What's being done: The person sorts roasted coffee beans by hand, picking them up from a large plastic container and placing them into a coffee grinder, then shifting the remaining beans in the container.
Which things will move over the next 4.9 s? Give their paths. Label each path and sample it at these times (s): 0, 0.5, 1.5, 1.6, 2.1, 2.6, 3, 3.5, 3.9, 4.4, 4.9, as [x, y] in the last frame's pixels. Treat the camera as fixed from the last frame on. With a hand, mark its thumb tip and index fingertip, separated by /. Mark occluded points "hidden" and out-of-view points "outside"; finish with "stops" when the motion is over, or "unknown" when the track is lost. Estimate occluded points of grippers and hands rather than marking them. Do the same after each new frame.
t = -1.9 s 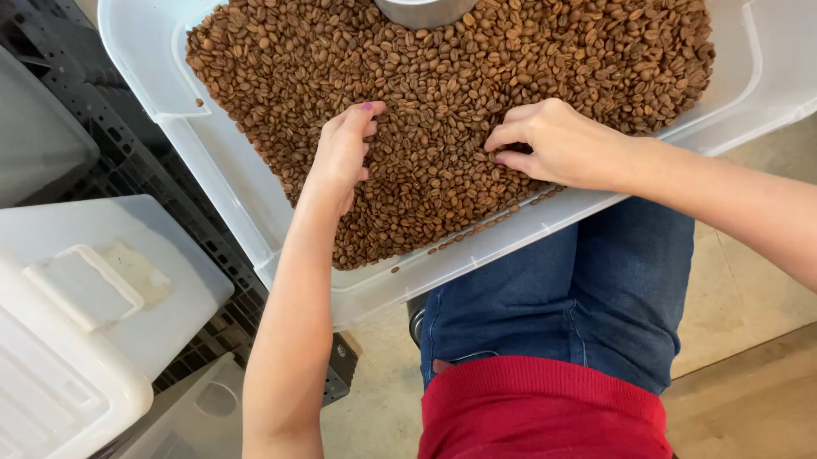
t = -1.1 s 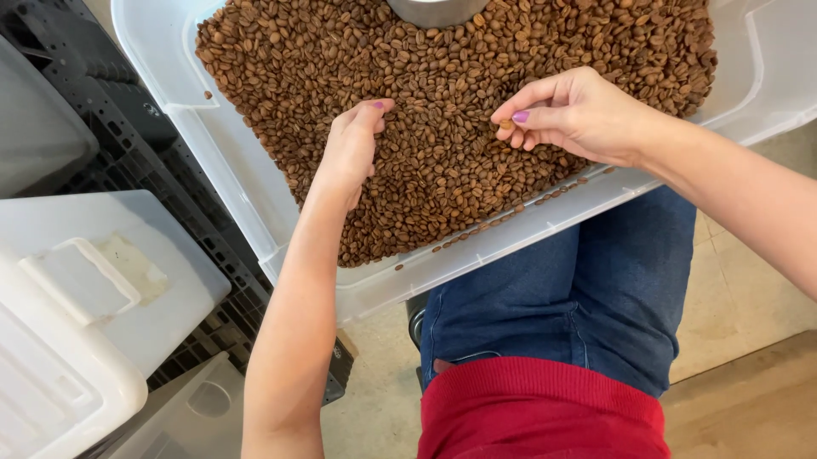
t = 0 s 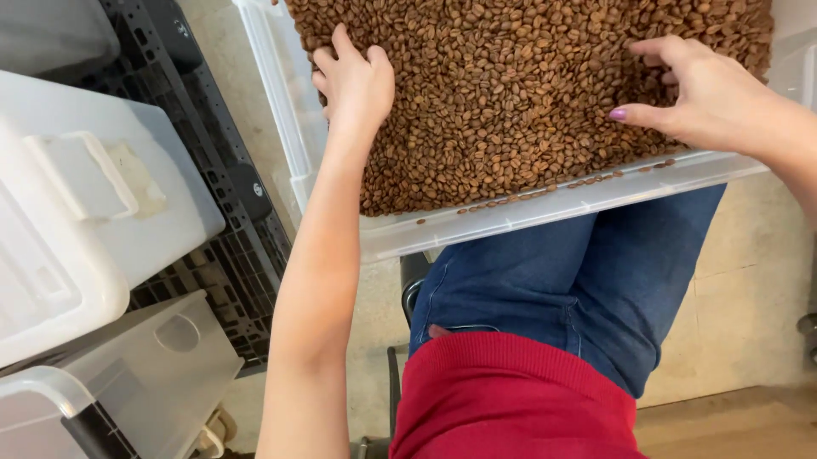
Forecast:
handful of coffee beans: hidden hidden hidden hidden [436, 84] [444, 86] [448, 86] [447, 87] [452, 89] [442, 90] [440, 91]
left hand: [372, 53]/[342, 27] [384, 57]/[365, 44] [403, 42]/[405, 50] [404, 42]/[406, 49] [417, 44]/[444, 58] [429, 50]/[459, 59] [432, 50]/[460, 60] [435, 54]/[465, 60] [442, 53]/[465, 64] stops
right hand: [628, 118]/[646, 48] [485, 155]/[469, 148] [493, 40]/[477, 35] [493, 63]/[474, 52] [509, 78]/[487, 56] [507, 83]/[488, 65] [506, 79]/[489, 64] [494, 118]/[478, 99] [495, 100]/[486, 88] [464, 107]/[456, 100] [459, 112]/[451, 105]

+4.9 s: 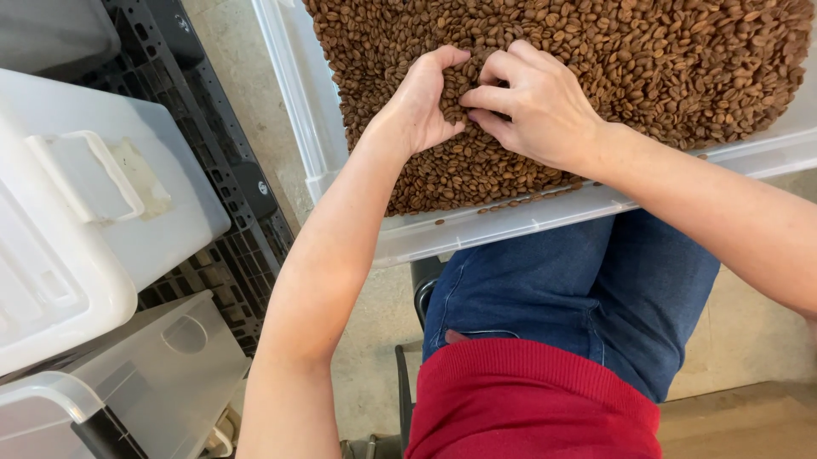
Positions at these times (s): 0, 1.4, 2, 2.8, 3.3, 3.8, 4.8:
handful of coffee beans: hidden hidden hidden hidden hidden [449, 81] [494, 102]
left hand: [460, 54]/[482, 62] [469, 59]/[493, 55] [422, 28]/[424, 9] [404, 13]/outside outside [423, 33]/[438, 53] [483, 52]/[491, 75]
right hand: [478, 111]/[470, 104] outside [484, 18]/[481, 2] unknown

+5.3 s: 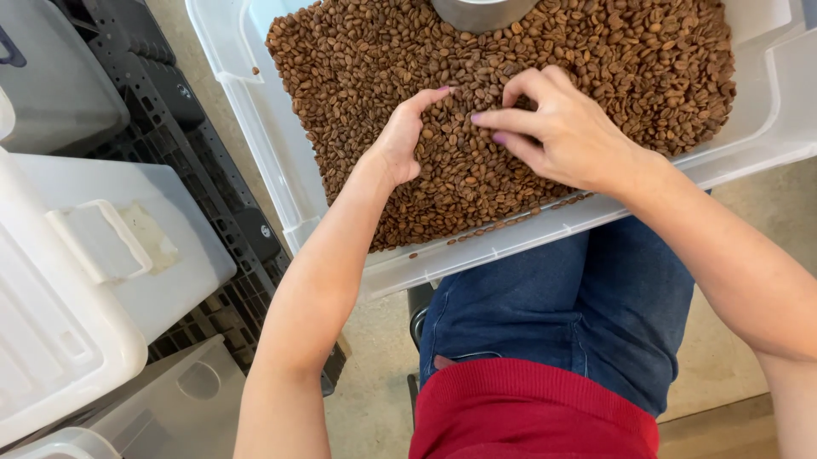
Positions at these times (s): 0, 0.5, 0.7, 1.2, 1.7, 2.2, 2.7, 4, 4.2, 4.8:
left hand: [441, 91]/[462, 104] [443, 91]/[461, 103] [444, 91]/[452, 102] [444, 93]/[484, 88] [443, 92]/[483, 93] [440, 90]/[465, 106] [443, 91]/[473, 106] [443, 91]/[464, 106] stops
right hand: [506, 134]/[484, 120] [544, 107]/[531, 100] [546, 104]/[534, 97] [535, 107]/[523, 101] [517, 108]/[507, 100] [521, 109]/[505, 102] [484, 157]/[477, 147] [535, 121]/[501, 100] [534, 115]/[502, 99] [536, 115]/[507, 106]

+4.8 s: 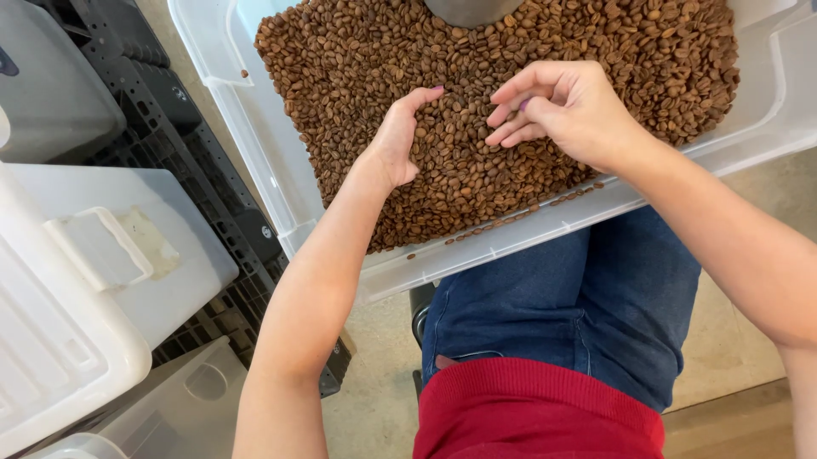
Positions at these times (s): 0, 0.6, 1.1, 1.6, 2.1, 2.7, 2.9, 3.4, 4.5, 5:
left hand: [434, 92]/[457, 104] [442, 91]/[456, 109] [442, 91]/[456, 110] [436, 93]/[464, 110] [434, 93]/[463, 108] [435, 91]/[463, 104] [434, 93]/[462, 107] [434, 90]/[438, 107] [435, 93]/[462, 106] [426, 102]/[446, 117]
right hand: [529, 111]/[499, 103] [478, 169]/[466, 163] [482, 156]/[473, 159] [478, 168]/[467, 164] [472, 167]/[468, 162] [471, 200]/[459, 191] [471, 197]/[460, 187] [489, 159]/[492, 166] [438, 195]/[438, 187] [457, 170]/[445, 185]

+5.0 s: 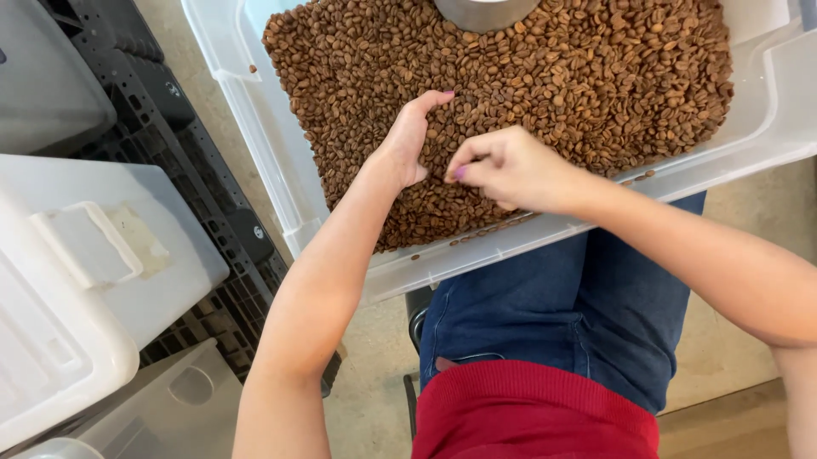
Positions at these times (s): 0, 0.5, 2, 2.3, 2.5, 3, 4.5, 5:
pale coffee bean: [451, 177] [480, 169] hidden hidden hidden hidden hidden hidden
handful of coffee beans: hidden hidden hidden hidden hidden [419, 111] [447, 125] [447, 126]
left hand: [430, 100]/[449, 116] [439, 93]/[448, 114] [373, 76]/[396, 56] [292, 57]/[284, 39] [329, 55]/[322, 42] [396, 74]/[396, 82] [438, 86]/[446, 93] [435, 83]/[460, 99]
right hand: [464, 169]/[451, 183] [491, 166]/[478, 173] outside/[539, 25] unknown

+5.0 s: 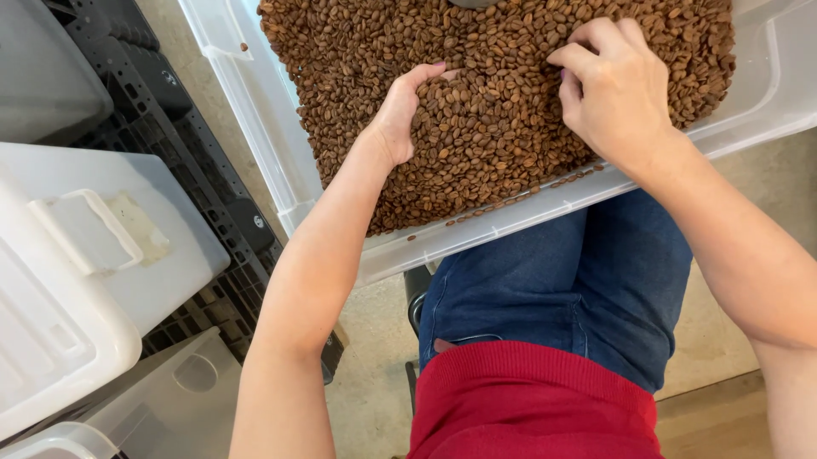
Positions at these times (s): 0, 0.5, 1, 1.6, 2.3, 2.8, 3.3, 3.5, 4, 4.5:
left hand: [436, 67]/[462, 84] [439, 70]/[435, 87] [440, 71]/[465, 91] [443, 73]/[470, 93] [444, 71]/[458, 92] [440, 73]/[466, 89] [439, 72]/[471, 85] [440, 73]/[471, 84] [442, 65]/[461, 77] [382, 64]/[399, 41]
right hand: [571, 68]/[556, 59] [550, 84]/[538, 63] [508, 134]/[496, 114] [495, 117]/[486, 105] [521, 85]/[510, 81] [540, 113]/[526, 126] [468, 174]/[460, 165] [462, 176]/[455, 166] [496, 35]/[522, 58] [534, 58]/[510, 22]

